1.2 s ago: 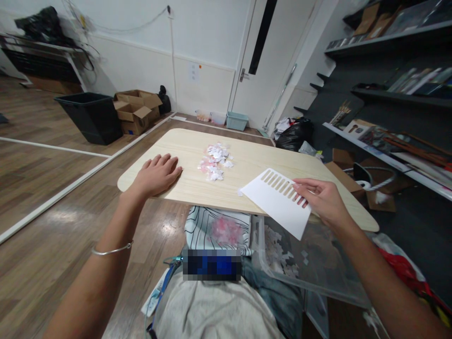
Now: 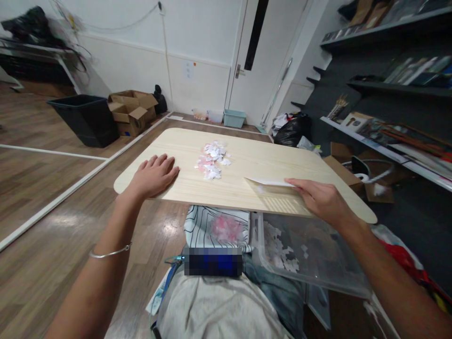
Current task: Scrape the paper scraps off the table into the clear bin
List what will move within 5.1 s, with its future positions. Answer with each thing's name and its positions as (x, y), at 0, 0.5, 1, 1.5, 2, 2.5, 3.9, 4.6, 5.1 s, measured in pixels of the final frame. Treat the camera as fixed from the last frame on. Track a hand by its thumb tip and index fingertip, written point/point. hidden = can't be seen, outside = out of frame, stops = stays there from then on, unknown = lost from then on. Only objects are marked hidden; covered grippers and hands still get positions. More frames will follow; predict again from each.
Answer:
white slotted plastic scraper: (274, 183) (311, 224) (280, 205) (315, 210) (267, 214) (264, 210) (293, 181) (310, 191) (278, 173)
right hand: (291, 186)/(281, 185) (358, 244)/(342, 229) (317, 216)/(292, 212) (338, 223)/(330, 206) (273, 203)/(274, 203) (270, 195)/(272, 196) (311, 173)/(305, 175) (325, 177)/(325, 181) (298, 169)/(288, 169)

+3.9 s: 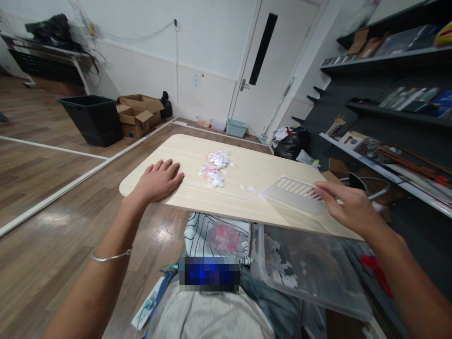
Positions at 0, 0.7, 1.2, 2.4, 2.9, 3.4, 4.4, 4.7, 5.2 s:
white slotted plastic scraper: (295, 195) (311, 207) (281, 186) (306, 227) (300, 227) (275, 193) (330, 243) (297, 196) (248, 166)
right hand: (313, 189)/(307, 190) (326, 194)/(326, 197) (300, 184)/(290, 184) (337, 237)/(305, 223) (326, 237)/(297, 225) (301, 200)/(280, 188) (360, 257)/(330, 242) (310, 199)/(292, 193) (268, 172)/(257, 170)

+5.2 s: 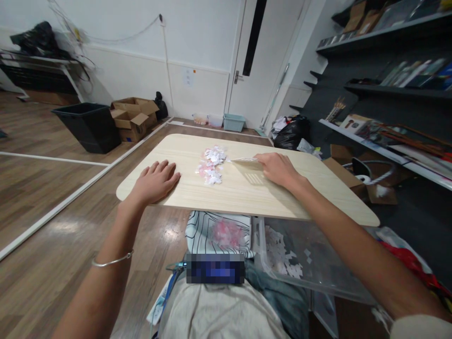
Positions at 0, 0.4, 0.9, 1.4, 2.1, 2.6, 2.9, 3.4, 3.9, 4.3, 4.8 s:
white slotted plastic scraper: (246, 160) (245, 170) (242, 167) (249, 189) (254, 182) (245, 169) (276, 193) (324, 237) (243, 177) (261, 182) (257, 178)
small clump of white paper scraps: hidden hidden hidden hidden hidden hidden hidden hidden (215, 179) (229, 180) (229, 180)
right hand: (266, 164)/(255, 164) (268, 173)/(258, 175) (261, 168)/(252, 170) (276, 194)/(258, 195) (276, 184)/(260, 183) (266, 172)/(249, 170) (299, 197)/(277, 195) (357, 251)/(328, 233) (267, 176)/(248, 176) (283, 184)/(264, 182) (281, 182)/(263, 178)

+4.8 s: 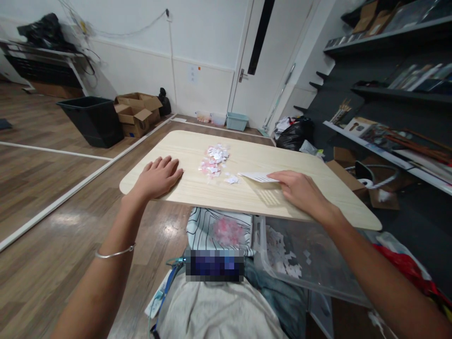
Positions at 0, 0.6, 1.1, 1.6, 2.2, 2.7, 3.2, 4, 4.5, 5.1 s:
white slotted plastic scraper: (260, 177) (290, 180) (292, 181) (282, 185) (342, 219) (268, 180) (278, 190) (274, 189) (263, 184) (265, 194)
small clump of white paper scraps: (232, 179) (232, 179) (232, 179) (232, 179) (232, 179) (232, 179) (246, 189) (243, 196) (243, 195) (265, 199)
right hand: (283, 182)/(265, 178) (302, 174)/(300, 178) (303, 173)/(301, 176) (297, 186)/(285, 188) (348, 214)/(329, 221) (285, 181)/(270, 182) (298, 191)/(279, 190) (295, 189)/(275, 190) (284, 185)/(266, 184) (286, 194)/(265, 195)

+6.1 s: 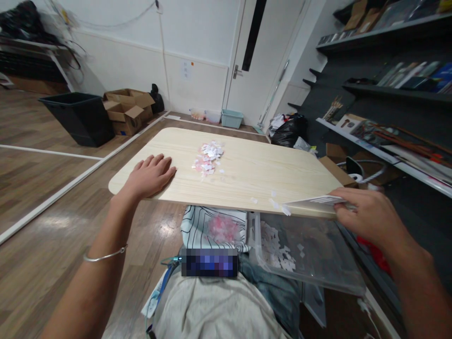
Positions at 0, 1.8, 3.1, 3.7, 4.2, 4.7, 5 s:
white slotted plastic scraper: (316, 201) (323, 239) (242, 189) (242, 180) (241, 178) (239, 176) (242, 184)
right hand: (336, 197)/(320, 201) (338, 251)/(313, 237) (258, 186)/(256, 192) (256, 176)/(254, 181) (255, 173)/(253, 177) (252, 171)/(250, 175) (255, 177)/(253, 182)

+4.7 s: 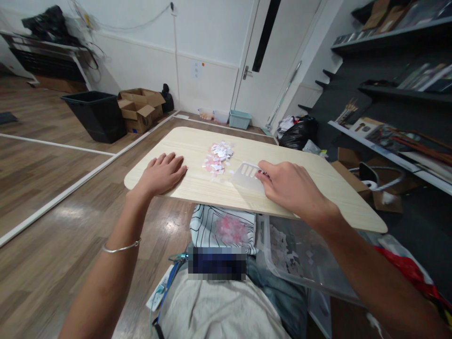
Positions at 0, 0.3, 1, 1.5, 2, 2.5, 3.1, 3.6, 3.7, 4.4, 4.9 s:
white slotted plastic scraper: (249, 178) (252, 186) (256, 177) (241, 184) (249, 189) (261, 193) (263, 189) (253, 197) (262, 191) (320, 222) (305, 208)
right hand: (263, 174)/(260, 177) (266, 180)/(264, 184) (267, 172)/(265, 175) (258, 185)/(252, 192) (265, 188)/(262, 196) (269, 181)/(268, 184) (272, 180)/(271, 185) (264, 192)/(265, 198) (273, 184)/(273, 190) (326, 205)/(329, 216) (311, 199)/(315, 209)

